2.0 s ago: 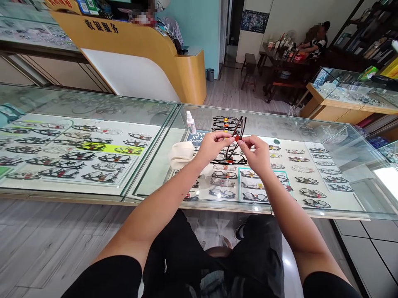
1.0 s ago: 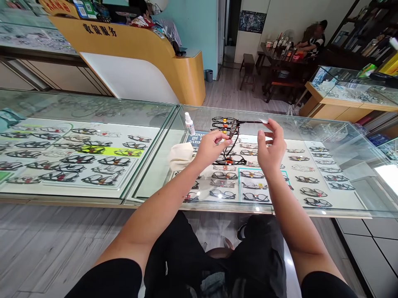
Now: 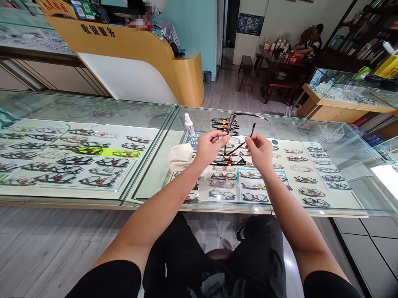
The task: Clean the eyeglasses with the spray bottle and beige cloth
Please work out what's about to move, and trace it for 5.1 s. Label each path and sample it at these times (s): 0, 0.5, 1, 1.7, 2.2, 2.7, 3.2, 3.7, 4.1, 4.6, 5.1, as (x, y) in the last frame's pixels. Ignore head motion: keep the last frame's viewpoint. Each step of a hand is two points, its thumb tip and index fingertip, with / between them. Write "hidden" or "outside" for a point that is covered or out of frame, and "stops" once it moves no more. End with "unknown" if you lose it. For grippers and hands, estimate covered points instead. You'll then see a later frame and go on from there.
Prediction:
dark-framed eyeglasses: (229, 135) (218, 125) (237, 140) (245, 138) (244, 138) stops
left hand: (231, 137)/(228, 138) (221, 127)/(218, 128) (237, 143)/(235, 141) (189, 162)/(187, 153) (164, 156)/(165, 157) (173, 156)/(177, 155) (173, 158)/(174, 157) (172, 162)/(182, 159) (178, 163)/(185, 159) (178, 162)/(179, 158) (167, 162)/(164, 156)
right hand: (246, 137)/(247, 143) (251, 134)/(254, 140) (230, 149)/(230, 137) (237, 144)/(238, 138) stops

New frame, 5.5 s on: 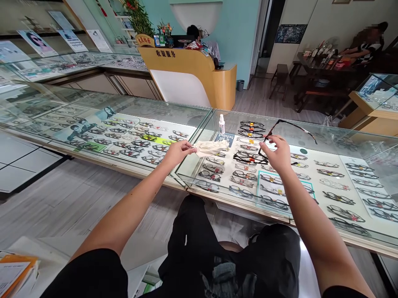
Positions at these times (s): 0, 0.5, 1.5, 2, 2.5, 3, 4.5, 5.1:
dark-framed eyeglasses: (268, 138) (268, 138) (269, 136) (273, 133) (274, 132) (259, 127) (265, 128) (268, 127)
small white spray bottle: (222, 125) (222, 125) (222, 125) (222, 121) (236, 119) (230, 120) (248, 136) (242, 128)
beige cleaning cloth: (210, 148) (202, 144) stops
left hand: (199, 150)/(191, 151) (179, 139)/(175, 141) (184, 127)/(176, 123) (228, 126)/(224, 122) (228, 101)/(236, 127) (223, 103)/(232, 130) (257, 136)/(243, 145) (252, 132)/(242, 127)
right hand: (260, 143)/(262, 138) (260, 143)/(262, 137) (262, 142)/(263, 137) (267, 139)/(266, 134) (270, 137)/(265, 136) (257, 130)/(253, 134) (265, 130)/(257, 131) (271, 127)/(263, 128)

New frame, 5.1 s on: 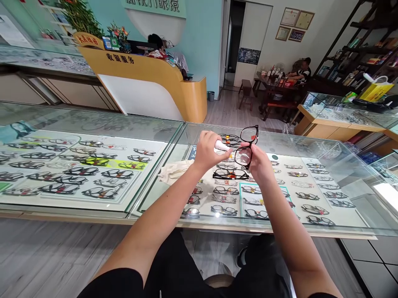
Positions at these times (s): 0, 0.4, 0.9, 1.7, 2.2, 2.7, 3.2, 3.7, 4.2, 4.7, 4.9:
dark-framed eyeglasses: (247, 145) (230, 157) (230, 156) (245, 146) (249, 146) (245, 147) stops
small white spray bottle: (221, 147) (220, 145) (221, 144) (230, 153) (195, 130) (193, 139) stops
beige cleaning cloth: (175, 171) (175, 171) (175, 171) (175, 171) (175, 171) (175, 171) (197, 168) (190, 163) (179, 176) (176, 174) (174, 173)
left hand: (230, 149)/(220, 145) (235, 151)/(218, 142) (236, 151)/(221, 143) (242, 159)/(230, 146) (199, 133)/(197, 129) (198, 142)/(195, 137) (194, 162)/(192, 163) (181, 162)/(178, 163) (183, 167)/(178, 155) unknown
right hand: (250, 145)/(242, 145) (237, 158)/(238, 170) (236, 157)/(230, 164) (250, 147)/(241, 146) (252, 146)/(243, 147) (248, 147)/(239, 149) (247, 147)/(239, 150) (245, 147)/(238, 151) stops

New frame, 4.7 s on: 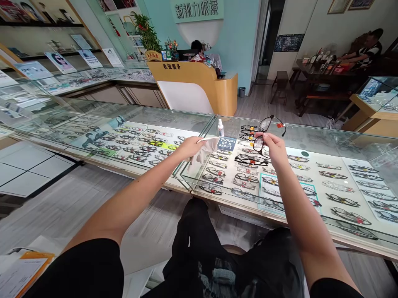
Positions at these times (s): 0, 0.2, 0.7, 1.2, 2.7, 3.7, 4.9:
dark-framed eyeglasses: (262, 134) (263, 134) (262, 134) (260, 136) (252, 137) (253, 138) (250, 141)
beige cleaning cloth: (205, 147) (204, 147) (213, 140) (226, 141) (247, 118) (246, 113) (240, 115)
right hand: (262, 133)/(256, 137) (262, 133)/(256, 136) (262, 133)/(255, 137) (260, 135)/(253, 139) (251, 138)/(244, 144) (254, 139)/(246, 144) (248, 143)/(243, 150)

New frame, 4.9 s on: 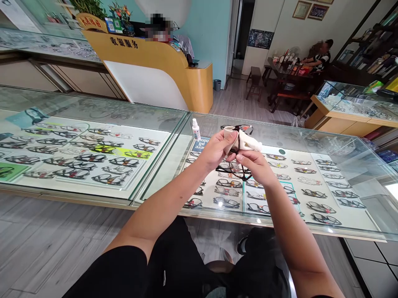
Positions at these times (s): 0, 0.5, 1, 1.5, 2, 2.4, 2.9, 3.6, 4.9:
dark-framed eyeglasses: (237, 152) (242, 150) (238, 154) (241, 151) (241, 150) (235, 155) (241, 150) (239, 151) (253, 144)
beige cleaning cloth: (239, 142) (240, 138) (235, 144) (234, 145) (238, 142) (234, 145) (238, 142) (236, 144) (234, 130)
left hand: (240, 132)/(236, 141) (242, 140)/(242, 137) (240, 134)/(236, 141) (239, 132)/(239, 139) (245, 143)/(242, 144) (239, 131)/(235, 146) (245, 143)/(241, 138) (240, 147)/(243, 139) (234, 133)/(236, 129)
right hand: (235, 156)/(229, 163) (245, 149)/(236, 156) (238, 154)/(230, 162) (246, 150)/(237, 159) (245, 149)/(237, 157) (235, 157)/(228, 161) (244, 149)/(237, 156) (242, 149)/(235, 158) (259, 141)/(247, 145)

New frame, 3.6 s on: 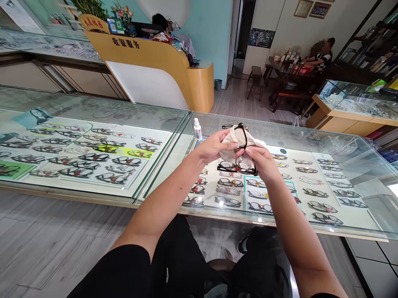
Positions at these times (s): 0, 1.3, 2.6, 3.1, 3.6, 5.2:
dark-framed eyeglasses: (241, 150) (255, 143) (257, 144) (253, 154) hidden (249, 139)
beige cleaning cloth: (238, 143) (236, 129) (228, 152) (235, 164) hidden (241, 156)
left hand: (242, 146)/(245, 138) (236, 132)/(238, 128) (236, 132)/(234, 142) (246, 154)/(235, 164) unknown
right hand: (244, 148)/(236, 157) (261, 139)/(248, 144) (265, 154)/(263, 156) (263, 156)/(260, 156) (257, 137)/(254, 139) (252, 139)/(244, 139)

